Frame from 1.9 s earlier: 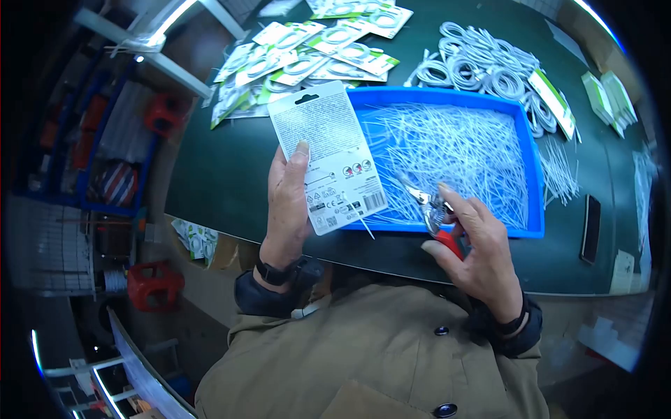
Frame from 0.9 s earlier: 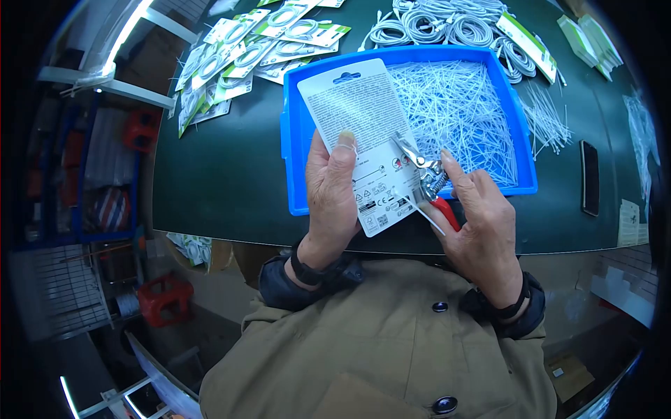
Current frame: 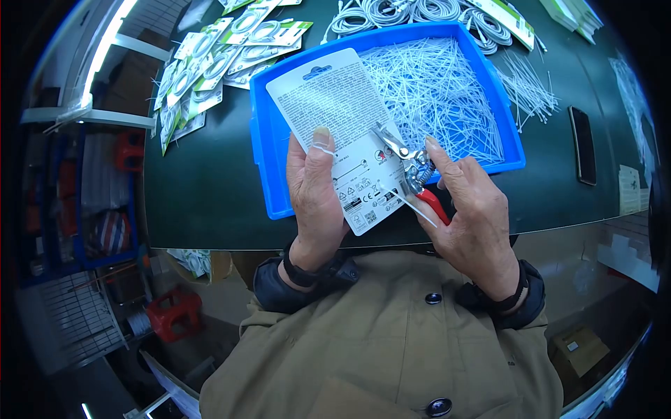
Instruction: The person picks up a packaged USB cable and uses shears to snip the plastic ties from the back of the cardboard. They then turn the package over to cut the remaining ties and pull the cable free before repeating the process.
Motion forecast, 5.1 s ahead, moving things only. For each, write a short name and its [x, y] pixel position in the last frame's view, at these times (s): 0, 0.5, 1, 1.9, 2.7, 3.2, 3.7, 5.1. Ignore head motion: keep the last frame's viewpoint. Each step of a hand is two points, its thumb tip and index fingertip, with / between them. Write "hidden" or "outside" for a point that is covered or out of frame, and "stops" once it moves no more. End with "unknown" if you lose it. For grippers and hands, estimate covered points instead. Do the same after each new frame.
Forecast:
red-handled shears: [416, 171] [410, 185] [404, 191] [407, 185] [428, 189] [415, 185] [412, 187] [416, 199]
green and white USB cable package: [340, 140] [365, 139] [363, 135] [367, 128] [332, 120] [336, 124] [332, 120] [318, 117]
left hand: [317, 134]/[330, 113] [335, 124]/[356, 108] [337, 127]/[352, 106] [343, 121]/[353, 100] [295, 109]/[315, 92] [303, 116]/[319, 98] [297, 114]/[312, 97] [305, 131]/[308, 110]
right hand: [418, 203]/[431, 142] [417, 218]/[424, 156] [413, 226]/[418, 163] [411, 215]/[417, 157] [430, 218]/[435, 160] [420, 215]/[424, 156] [417, 215]/[421, 155] [418, 226]/[419, 172]

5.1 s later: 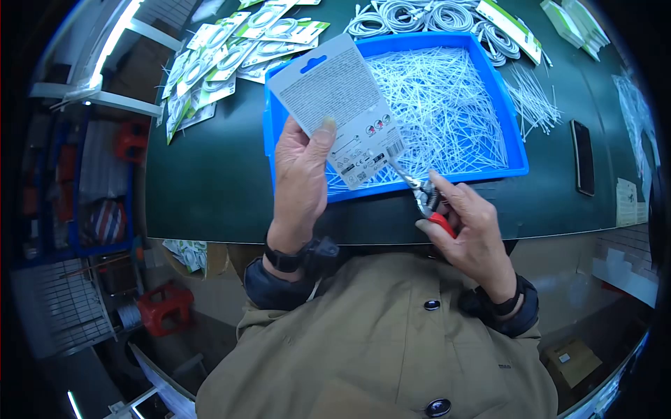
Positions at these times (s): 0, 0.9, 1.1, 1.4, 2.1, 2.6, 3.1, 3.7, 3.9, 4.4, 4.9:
red-handled shears: [427, 198] [354, 214] [354, 210] [366, 210] [375, 206] [391, 187] [382, 182] [401, 162] [410, 150] [444, 109] [461, 120]
green and white USB cable package: [339, 111] [238, 197] [244, 193] [254, 188] [294, 189] [272, 189] [300, 193] [276, 203] [239, 227] hidden hidden
left hand: [326, 123]/[329, 104] [235, 126]/[258, 174] [248, 125]/[271, 174] [251, 124]/[286, 171] [267, 124]/[311, 176] [266, 124]/[296, 167] [300, 129]/[322, 172] [267, 140]/[288, 177] [217, 173]/[237, 209] [148, 250]/[163, 247] [241, 62]/[226, 55]
right hand: [427, 224]/[432, 171] [384, 240]/[351, 187] [382, 234]/[354, 187] [401, 233]/[362, 185] [413, 220]/[374, 183] [394, 212]/[388, 171] [369, 206]/[373, 172] [391, 183]/[397, 156] [399, 171]/[407, 144] [423, 131]/[434, 99] [440, 142]/[449, 109]

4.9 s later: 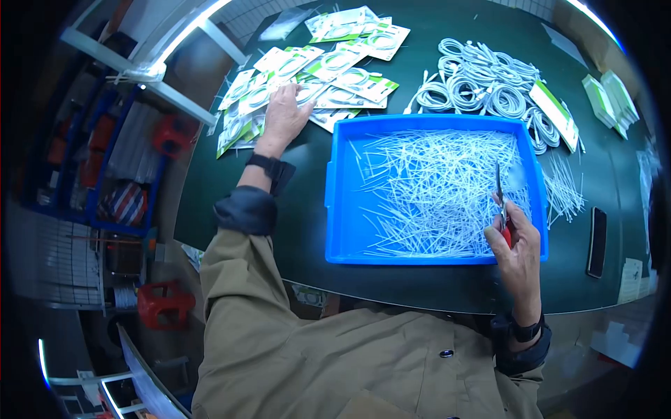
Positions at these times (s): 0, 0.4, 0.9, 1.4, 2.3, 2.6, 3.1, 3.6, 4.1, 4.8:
red-handled shears: [503, 213] [501, 221] [447, 236] [447, 244] [451, 261] [451, 260] [462, 270] [452, 269] [448, 270] [457, 269]
green and white USB cable package: [298, 94] [301, 93] [326, 160] [392, 211] [432, 221] [434, 221] [405, 204] [405, 206] [407, 208] [318, 227]
left hand: [312, 102]/[298, 91] [314, 103]/[301, 91] [303, 148]/[314, 133] [375, 198]/[382, 177] [419, 204]/[431, 189] [421, 202]/[431, 188] [377, 180]/[400, 173] [372, 183]/[400, 177] [379, 186]/[400, 180] [329, 190]/[338, 211]
right hand: [483, 231]/[495, 201] [486, 241]/[499, 201] [442, 265]/[459, 212] [444, 269]/[463, 220] [450, 289]/[466, 241] [450, 286]/[463, 240] [458, 295]/[473, 250] [451, 295]/[465, 251] [447, 296]/[461, 254] [455, 296]/[465, 245]

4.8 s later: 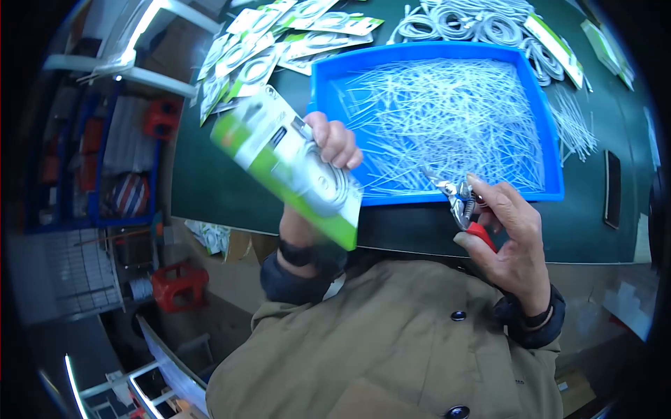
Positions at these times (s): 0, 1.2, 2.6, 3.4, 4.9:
red-handled shears: [462, 204] [422, 213] [422, 196] [495, 136] [496, 141]
green and white USB cable package: [294, 168] [295, 174] [340, 191] [230, 242] hidden
left hand: [300, 125]/[314, 148] [310, 129]/[322, 151] [348, 123]/[365, 166] [199, 209]/[229, 228] [186, 111]/[195, 99]
right hand: [463, 238]/[469, 175] [440, 241]/[429, 192] [404, 218]/[414, 182] [477, 149]/[487, 133] [484, 151]/[483, 115]

